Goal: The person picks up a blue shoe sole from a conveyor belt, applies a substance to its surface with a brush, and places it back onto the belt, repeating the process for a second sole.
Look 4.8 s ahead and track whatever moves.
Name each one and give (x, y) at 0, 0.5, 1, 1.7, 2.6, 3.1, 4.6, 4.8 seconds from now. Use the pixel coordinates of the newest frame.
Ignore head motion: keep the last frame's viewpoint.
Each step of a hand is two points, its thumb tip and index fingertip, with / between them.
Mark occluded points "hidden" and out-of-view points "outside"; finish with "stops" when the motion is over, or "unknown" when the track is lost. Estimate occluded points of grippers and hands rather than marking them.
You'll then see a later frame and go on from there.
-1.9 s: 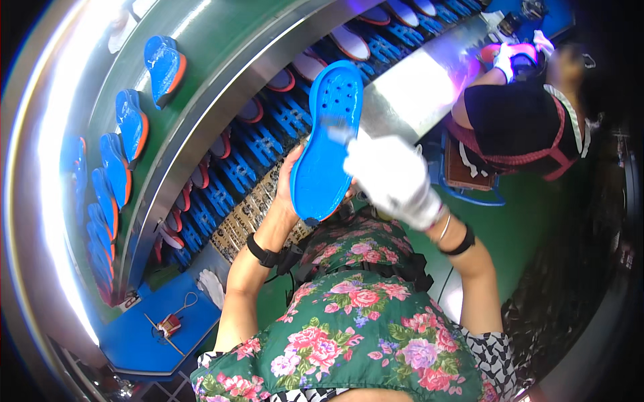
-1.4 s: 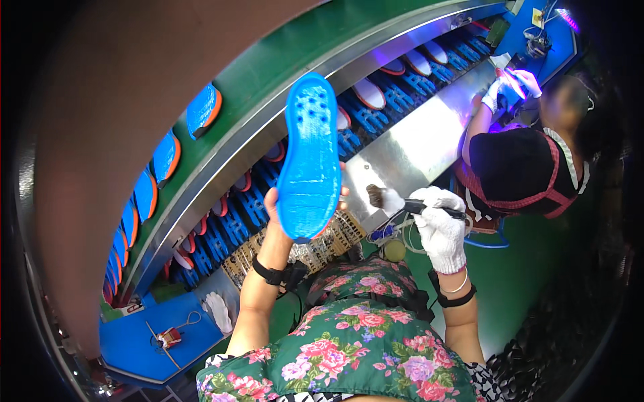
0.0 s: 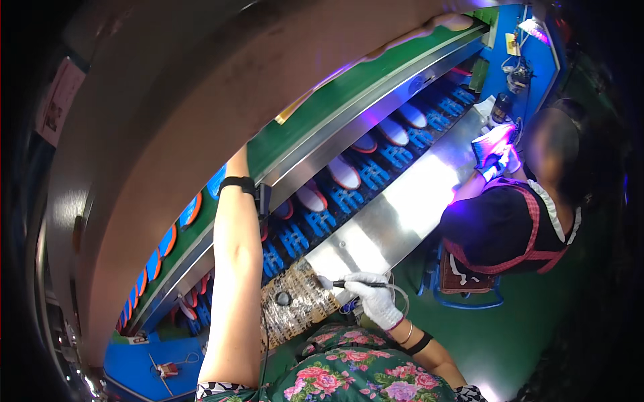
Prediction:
blue shoe sole with orange edge: hidden (256, 114) (313, 81) (280, 188) (294, 306) (296, 319) (275, 301) (266, 299)
black-handled glue brush with tube: (347, 284) (365, 274) (375, 273) (353, 280) (294, 318) (285, 327) (283, 350) (289, 336)
left hand: (245, 107)/(233, 105) (252, 122)/(241, 118) (305, 92)/(297, 85) (274, 206)/(284, 186) (254, 291)/(288, 274) (255, 312)/(295, 287) (233, 295)/(293, 292) (227, 296)/(289, 289)
right hand: (350, 286)/(346, 279) (369, 277)/(365, 271) (379, 275)/(376, 269) (353, 281)/(350, 273) (296, 327)/(291, 314) (289, 343)/(278, 335) (292, 358)/(282, 355) (296, 352)/(285, 347)

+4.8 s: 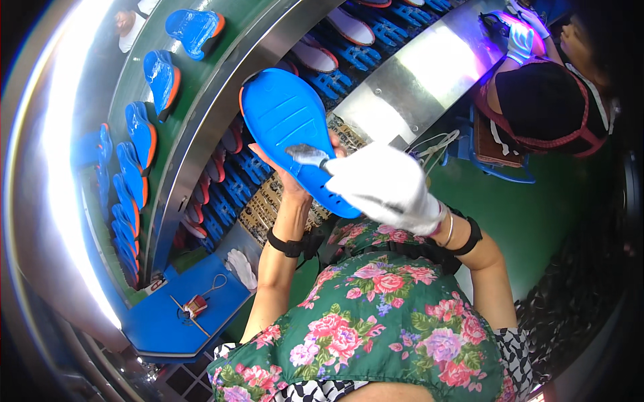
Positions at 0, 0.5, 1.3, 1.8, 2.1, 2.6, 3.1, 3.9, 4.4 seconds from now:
blue shoe sole with orange edge: (295, 141) (278, 131) (312, 128) (290, 151) (313, 160) (301, 152) (299, 153) (290, 130) (273, 107)
black-handled glue brush with tube: (337, 168) (345, 199) (341, 201) (338, 196) (347, 174) (332, 185) (305, 143) (311, 139) (300, 153)
left hand: (243, 150)/(323, 122) (231, 148)/(290, 109) (252, 111)/(334, 103) (271, 127)/(309, 129) (299, 149)/(321, 137) (265, 171)/(300, 151) (270, 175)/(314, 153) (264, 148)/(312, 122) (248, 130)/(303, 97)
right hand: (347, 193)/(334, 183) (348, 208)/(340, 201) (352, 224)/(343, 217) (335, 206)/(329, 194) (332, 183)/(328, 170) (326, 196)/(322, 183) (318, 170)/(299, 152) (313, 156)/(302, 137) (310, 171)/(297, 163)

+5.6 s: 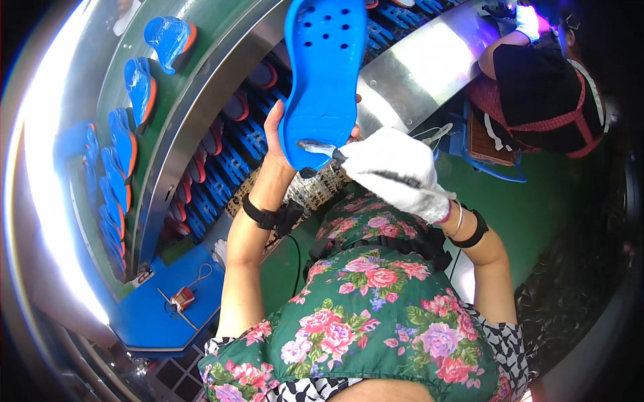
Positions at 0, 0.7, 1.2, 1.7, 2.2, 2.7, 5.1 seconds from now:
blue shoe sole with orange edge: (324, 80) (350, 79) (346, 93) (213, 10) hidden hidden (193, 8)
black-handled glue brush with tube: (354, 163) (365, 170) (393, 109) (400, 115) (399, 119) (427, 122) (346, 146)
left hand: (266, 99)/(343, 83) (289, 93)/(356, 86) (304, 100)/(363, 92) (184, 25)/outside outside outside (258, 135)/(324, 109)
right hand: (357, 176)/(352, 169) (366, 187)/(363, 178) (396, 122)/(394, 109) (408, 121)/(407, 112) (406, 124)/(404, 113) (429, 126)/(428, 116) (353, 171)/(342, 158)

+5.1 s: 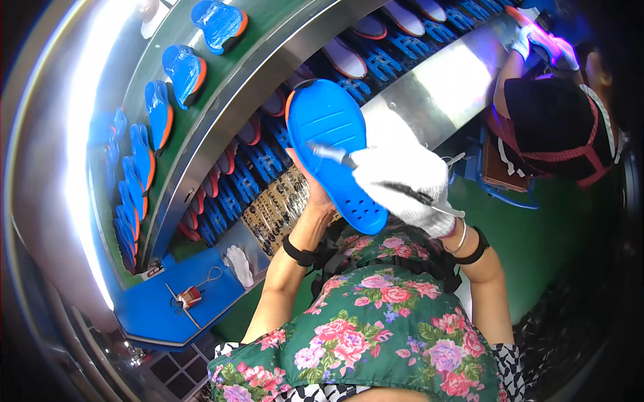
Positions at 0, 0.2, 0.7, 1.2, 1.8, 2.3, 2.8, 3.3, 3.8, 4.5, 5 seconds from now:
blue shoe sole with orange edge: (334, 154) (329, 144) (311, 134) (311, 122) (355, 115) (372, 128) (381, 134) (383, 125) (370, 126) (344, 79) (349, 78)
black-handled glue brush with tube: (362, 169) (352, 192) (368, 182) (368, 201) (363, 193) (414, 143) (417, 150) (413, 98) (407, 109) (383, 134) (404, 142)
left hand: (278, 152)/(342, 132) (276, 148)/(346, 132) (265, 145)/(342, 124) (262, 125)/(331, 109) (294, 90)/(376, 102) (352, 104)/(389, 112) (327, 127)/(374, 116) (346, 140)/(395, 131) (349, 139)/(380, 128) (316, 97)/(374, 79) (313, 85)/(384, 77)
right hand: (368, 192)/(358, 180) (364, 198)/(355, 190) (374, 200)/(369, 187) (374, 202)/(372, 197) (376, 217)/(363, 211) (421, 154)/(420, 145) (418, 159)/(418, 149) (419, 128)/(415, 113) (411, 135)/(406, 119) (385, 153)/(380, 141) (404, 158)/(403, 140)

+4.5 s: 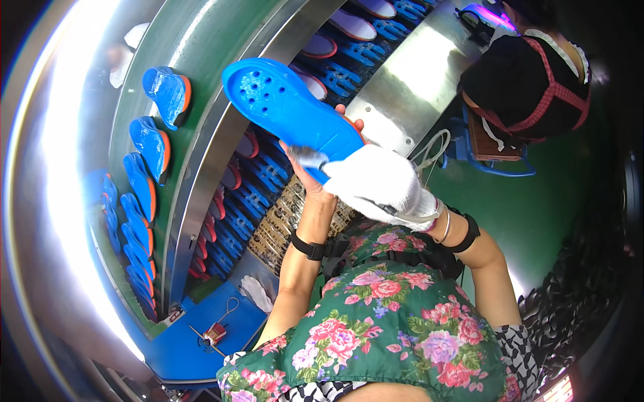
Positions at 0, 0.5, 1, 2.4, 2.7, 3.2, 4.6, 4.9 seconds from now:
blue shoe sole with orange edge: (295, 116) (296, 116) (313, 108) (326, 120) (218, 87) hidden (184, 67) (184, 67)
black-handled glue brush with tube: (335, 173) (358, 174) (355, 216) (370, 153) (399, 126) (392, 147) (390, 161) (334, 184)
left hand: (273, 141)/(326, 106) (264, 136)/(332, 103) (273, 132)/(348, 113) (284, 139)/(342, 117) (170, 113)/(216, 56) (202, 69)/(231, 39) (321, 214)/(328, 177) (278, 203)/(332, 169)
right hand: (342, 190)/(332, 183) (363, 189)/(355, 174) (364, 225)/(355, 219) (384, 160)/(374, 146) (404, 134)/(400, 124) (396, 150)/(394, 141) (403, 162)/(399, 155) (340, 191)/(336, 180)

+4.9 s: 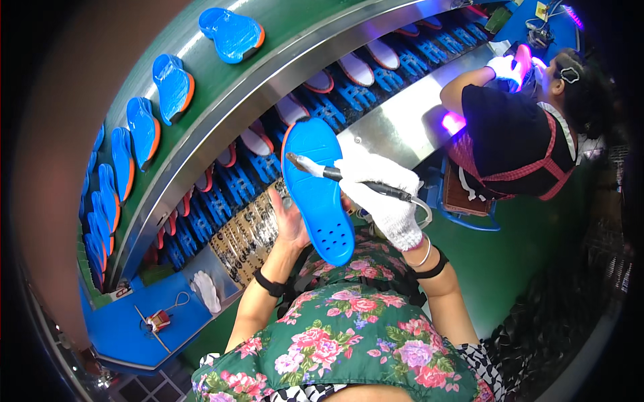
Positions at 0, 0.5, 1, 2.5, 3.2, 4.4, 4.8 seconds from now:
blue shoe sole with orange edge: (319, 191) (319, 180) (319, 173) (295, 138) (320, 137) (321, 107) (335, 150)
black-handled glue brush with tube: (344, 178) (328, 166) (332, 177) (346, 190) (338, 213) (377, 116) (366, 125)
left hand: (272, 193)/(330, 176) (282, 179)/(323, 161) (280, 170)/(322, 157) (247, 150)/(317, 130) (264, 120)/(340, 128) (267, 113)/(328, 91) (298, 159)/(352, 144)
right hand: (348, 186)/(348, 174) (330, 193)/(315, 173) (347, 190)/(337, 175) (351, 210)/(349, 200) (352, 236)/(340, 226) (393, 118)/(388, 104) (376, 142)/(372, 123)

